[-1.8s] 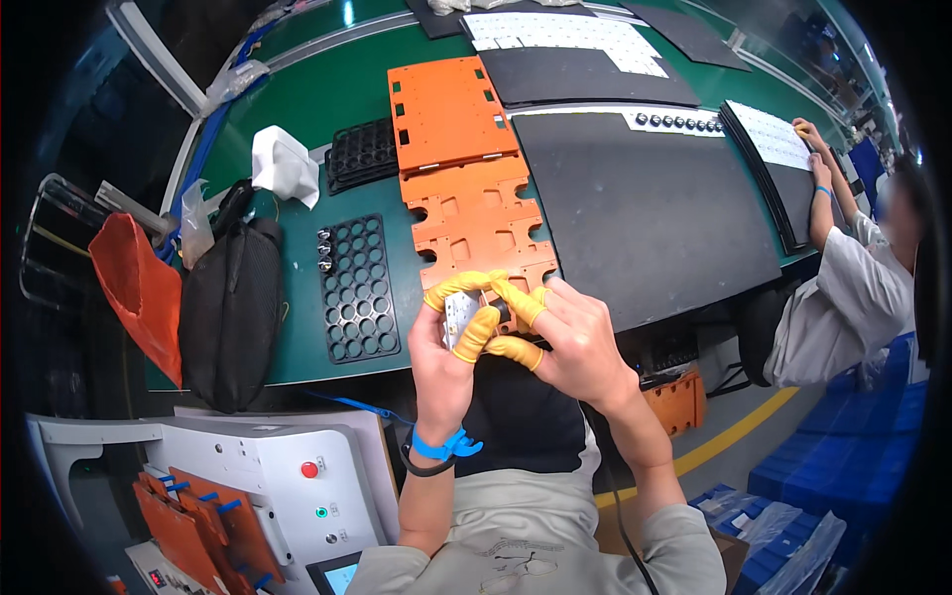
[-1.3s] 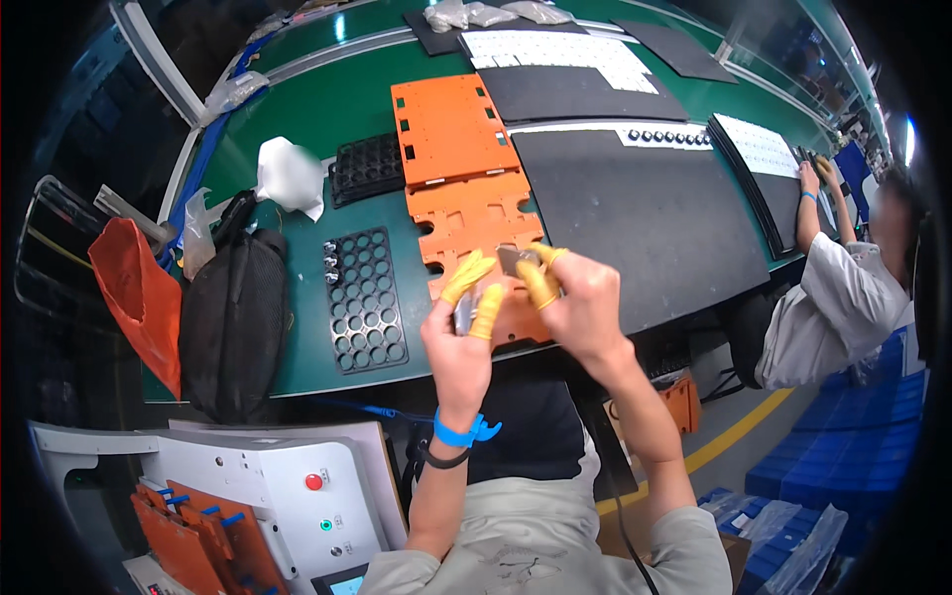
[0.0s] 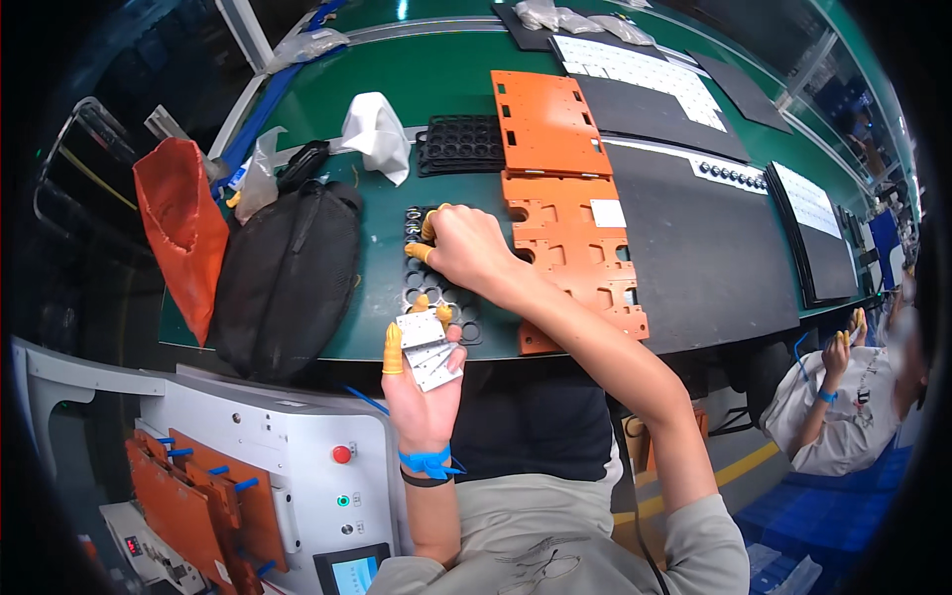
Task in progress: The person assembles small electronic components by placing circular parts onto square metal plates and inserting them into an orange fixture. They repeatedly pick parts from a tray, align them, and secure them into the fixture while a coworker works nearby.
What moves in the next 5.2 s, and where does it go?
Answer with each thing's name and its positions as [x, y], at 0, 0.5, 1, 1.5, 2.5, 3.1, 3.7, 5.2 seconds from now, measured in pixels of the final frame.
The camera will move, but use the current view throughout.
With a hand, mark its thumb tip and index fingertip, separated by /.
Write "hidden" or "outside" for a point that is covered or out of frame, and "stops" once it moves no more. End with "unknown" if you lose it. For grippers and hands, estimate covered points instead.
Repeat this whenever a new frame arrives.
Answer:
stack of square metal plates: [430, 354] [421, 352] [416, 338] [409, 359] [478, 345] [529, 320] [536, 306] [394, 346]
square white metal plate: [419, 327] [413, 325] [418, 313] [434, 335] [498, 330] [630, 246] [613, 254] [617, 253]
small round black component: hidden hidden [448, 243] [448, 333] [512, 316] hidden hidden hidden
left hand: [392, 326]/[417, 300] [381, 327]/[409, 290] [405, 315]/[411, 284] [461, 357]/[411, 300] [524, 334]/[495, 292] [569, 302]/[558, 277] [565, 291]/[561, 277] [354, 328]/[378, 296]
right hand: [418, 249]/[438, 234] [429, 246]/[453, 237] [432, 257]/[441, 245] [466, 337]/[454, 317] [521, 332]/[536, 326] [634, 246]/[644, 268] [613, 253]/[632, 281] [427, 231]/[438, 224]

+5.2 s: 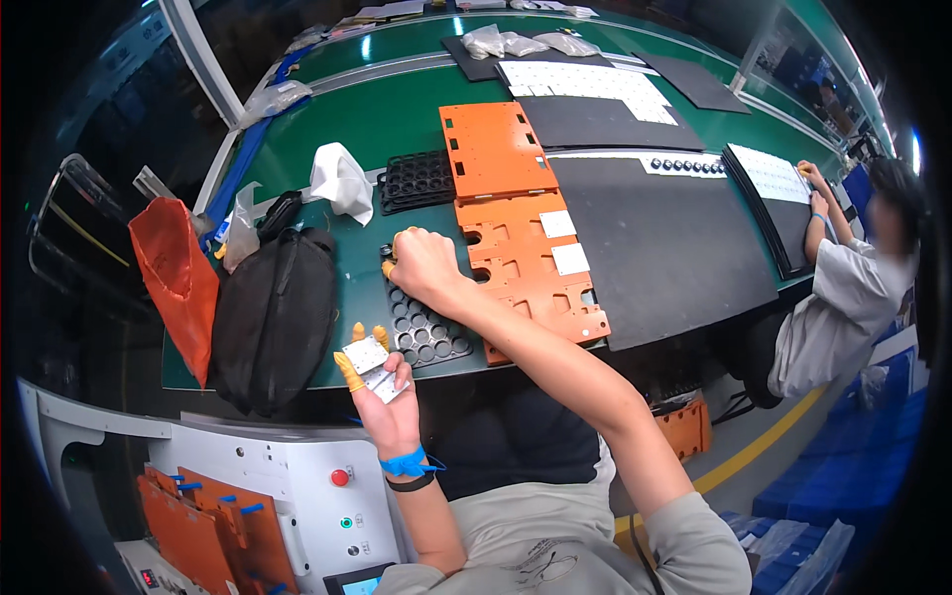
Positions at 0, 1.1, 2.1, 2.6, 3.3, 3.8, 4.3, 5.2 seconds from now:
stack of square metal plates: [375, 370] [440, 366] [514, 368] [458, 360] [419, 368] [385, 374] [393, 397] [430, 393]
square white metal plate: [364, 354] [455, 346] [536, 355] [579, 302] stops
square white metal plate: hidden hidden hidden hidden [403, 349] [369, 353] [376, 364] [441, 369]
small round black component: hidden [472, 335] [556, 348] hidden hidden hidden hidden hidden
small round black component: [387, 251] [387, 251] [387, 251] [387, 251] [387, 251] [389, 292] [393, 346] [458, 365]
left hand: [337, 356]/[356, 327] [456, 359]/[435, 315] [525, 356]/[527, 313] [433, 338]/[450, 306] [380, 349]/[403, 308] [347, 352]/[368, 315] [359, 371]/[370, 334] [451, 389]/[416, 337]
right hand: [396, 263]/[405, 256] [484, 352]/[482, 327] [549, 367]/[562, 331] [591, 301]/[597, 311] [576, 288]/[598, 280] [386, 255]/[398, 240] [398, 349]/[393, 329] [475, 376]/[450, 347]

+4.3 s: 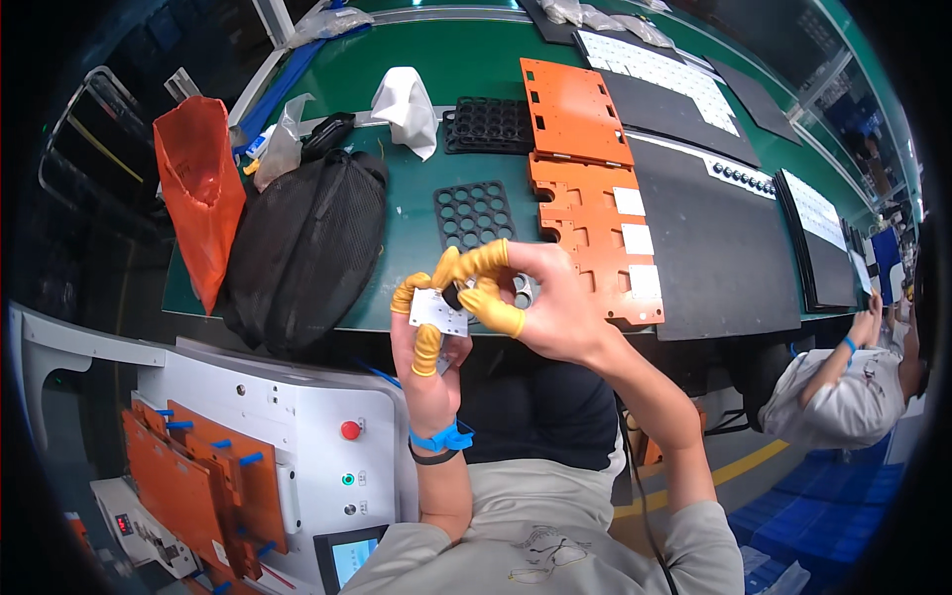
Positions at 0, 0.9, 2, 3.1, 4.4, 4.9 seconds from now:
black plastic tray with round holes: [479, 238] [479, 238] [479, 238] [479, 238] [475, 254] [421, 215]
stack of square metal plates: [442, 351] [491, 353] [528, 330] hidden hidden hidden
square white metal plate: [439, 312] [509, 330] [532, 299] [523, 208] [552, 195] [552, 195]
small round black component: [454, 295] [520, 326] [543, 300] hidden hidden hidden
left hand: [411, 317]/[423, 277] [521, 352]/[480, 288] [561, 312]/[517, 271] [522, 206]/[498, 210] [488, 317]/[466, 283] [437, 266]/[384, 251]
right hand: [466, 299]/[461, 275] [541, 341]/[522, 305] [560, 321]/[574, 310] [582, 281]/[595, 245] [603, 349]/[609, 328] [586, 354]/[588, 335]

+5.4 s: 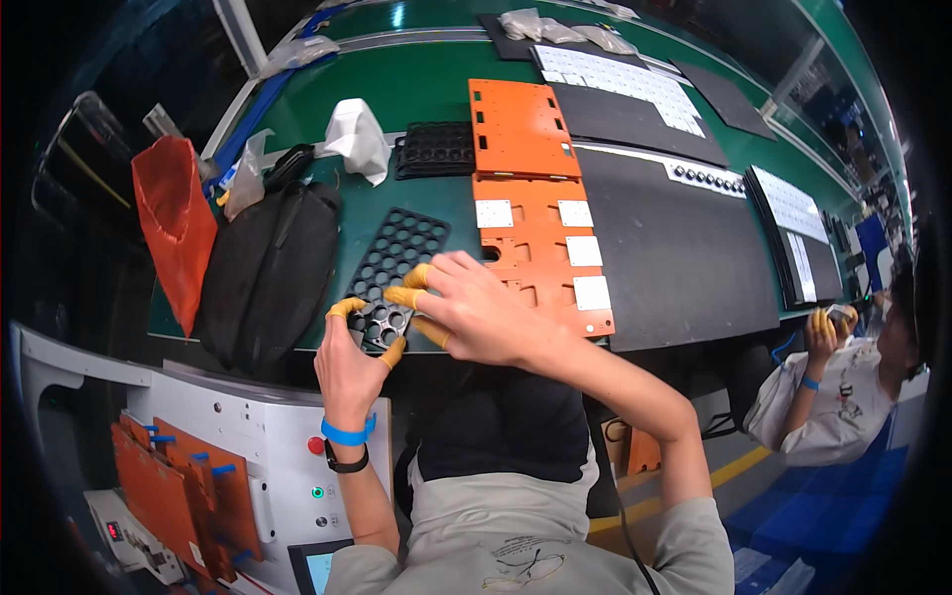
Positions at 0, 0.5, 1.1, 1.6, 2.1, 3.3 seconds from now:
black plastic tray with round holes: [393, 275] [377, 292] [379, 93] [422, 129] [437, 151] [461, 153]
stack of square metal plates: hidden [315, 377] [357, 323] [362, 323] [363, 324] [433, 310]
left hand: [395, 340]/[359, 309] [362, 380]/[319, 329] [366, 300]/[375, 289] [373, 301]/[384, 294] [376, 302]/[387, 295] [410, 282]/[446, 265]
right hand: [425, 328]/[403, 300] [418, 345]/[356, 287] [387, 134]/[404, 52] [436, 167]/[430, 107] [462, 172]/[452, 125] [510, 368]/[514, 316]

